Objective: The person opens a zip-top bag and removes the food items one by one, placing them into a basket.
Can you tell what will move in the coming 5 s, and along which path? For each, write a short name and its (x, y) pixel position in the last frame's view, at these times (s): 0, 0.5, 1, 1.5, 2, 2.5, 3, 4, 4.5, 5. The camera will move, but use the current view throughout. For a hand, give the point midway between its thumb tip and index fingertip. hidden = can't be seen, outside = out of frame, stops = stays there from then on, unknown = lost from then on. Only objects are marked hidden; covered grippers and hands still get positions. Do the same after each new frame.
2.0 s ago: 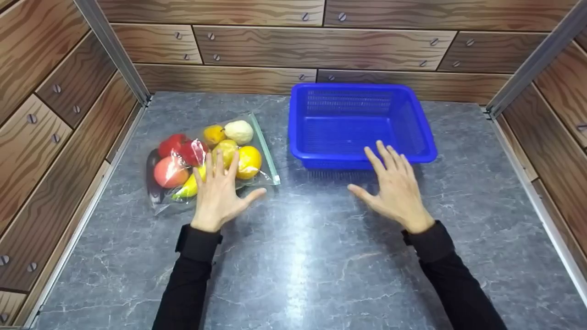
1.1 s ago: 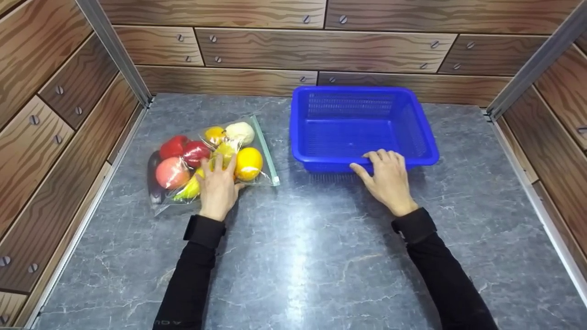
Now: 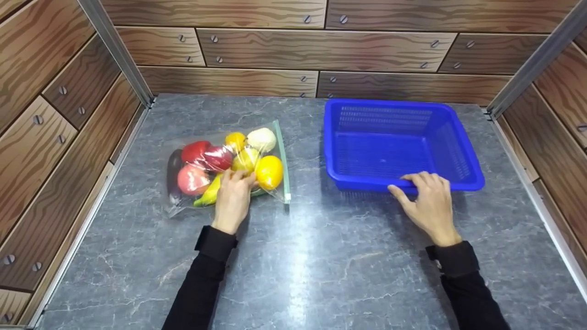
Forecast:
blue plastic basket: (398, 147) (406, 155) (414, 168) (416, 173) stops
clear zip-top bag of produce: (228, 169) (240, 179) (245, 188) (247, 191) (247, 192) (247, 191) (248, 192) (251, 199) (249, 202) (266, 211)
small white cabbage: (261, 140) (277, 152) (285, 161) (288, 165) (288, 165) (288, 165) (288, 165) (303, 189) (303, 204) (317, 200)
round orange: (269, 172) (282, 187) (288, 198) (289, 203) (289, 203) (289, 203) (289, 203) (285, 203) (273, 201) (275, 197)
small yellow pear: (236, 142) (250, 151) (258, 159) (260, 163) (260, 163) (260, 163) (260, 163) (269, 180) (278, 184) (289, 189)
large yellow-green pear: (246, 160) (260, 172) (267, 180) (268, 185) (268, 185) (268, 185) (268, 185) hidden hidden (286, 226)
left hand: (268, 183) (278, 197) (284, 207) (285, 210) (272, 216) (284, 220) (286, 221) (281, 211) (262, 202) unknown
right hand: (400, 188) (409, 199) (416, 214) (416, 218) (354, 232) (311, 238) (312, 230) (308, 217) (321, 221) (340, 205)

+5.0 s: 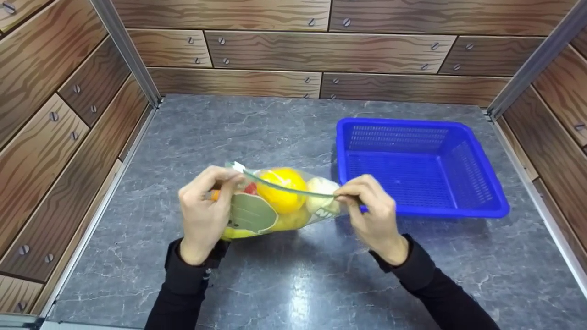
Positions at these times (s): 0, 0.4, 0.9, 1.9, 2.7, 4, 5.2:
clear zip-top bag of produce: (273, 202) (280, 197) (281, 205) (292, 208) (288, 200) (287, 199) (283, 210)
small white cabbage: (321, 193) (334, 185) (334, 192) hidden (332, 189) (337, 189) (325, 175)
round orange: (282, 190) (271, 189) (258, 209) hidden (259, 205) hidden (265, 215)
small yellow pear: (293, 183) (303, 187) (304, 192) hidden (304, 190) (309, 192) (301, 189)
large yellow-green pear: (292, 216) (307, 209) (309, 217) (313, 224) (309, 215) stops
right hand: (344, 197) (353, 175) (335, 179) (295, 175) (344, 173) (328, 180) (336, 199)

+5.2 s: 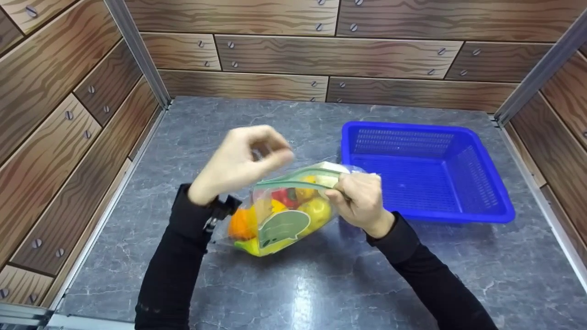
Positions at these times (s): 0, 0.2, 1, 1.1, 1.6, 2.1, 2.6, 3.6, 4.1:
small white cabbage: (330, 176) (330, 175) (335, 189) (337, 191) (339, 199) hidden hidden (376, 159) (383, 147)
round orange: (271, 213) (272, 215) (270, 224) (271, 224) (285, 223) stops
large yellow-green pear: (316, 212) (315, 212) (324, 216) (324, 218) (329, 210) stops
left hand: (300, 163) (320, 182) (314, 175) (312, 172) (313, 166) (313, 165) (308, 162) stops
right hand: (340, 200) (340, 202) (352, 227) (356, 235) (359, 239) (322, 212) (330, 192) (378, 170) (383, 154)

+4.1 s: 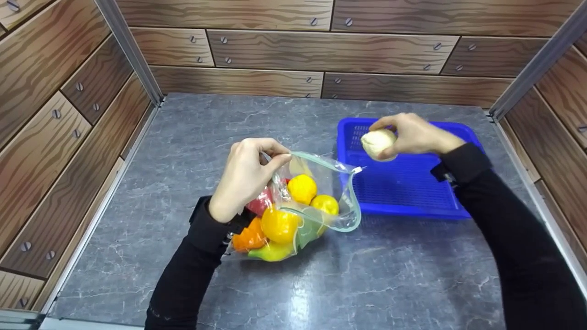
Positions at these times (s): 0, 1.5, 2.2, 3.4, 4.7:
small white cabbage: (379, 144) (375, 155) stops
round orange: (281, 224) (281, 224) (281, 224) hidden (378, 166)
right hand: (379, 151) (367, 142) (309, 200) unknown

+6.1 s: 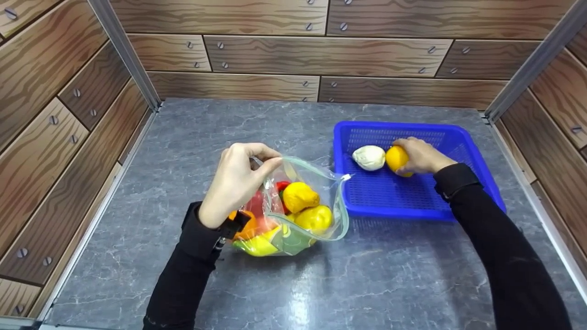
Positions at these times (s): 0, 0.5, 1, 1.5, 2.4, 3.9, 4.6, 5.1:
small yellow pear: (300, 197) (300, 197) (300, 197) (300, 197) (290, 193) (325, 202) (404, 163) (427, 149)
right hand: (400, 163) (406, 158) (390, 148) (338, 188) (296, 208) (321, 208) (395, 171) (423, 154)

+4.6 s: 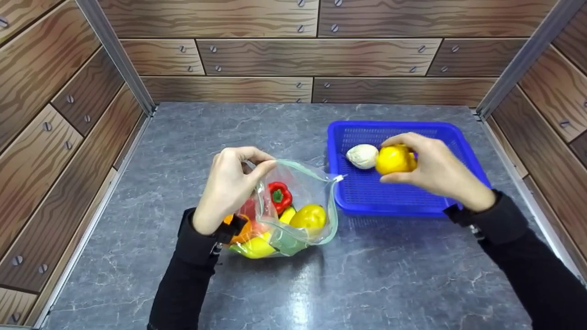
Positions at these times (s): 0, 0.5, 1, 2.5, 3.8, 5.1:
small yellow pear: (395, 160) (419, 146) (430, 155) hidden (430, 166) (430, 166)
large yellow-green pear: (309, 218) (309, 218) (309, 218) (309, 218) hidden (322, 206)
left hand: (285, 168) (283, 168) (285, 169) (289, 169) (294, 177) (287, 172)
right hand: (387, 169) (415, 152) (426, 152) (388, 154) (310, 234) (322, 214)

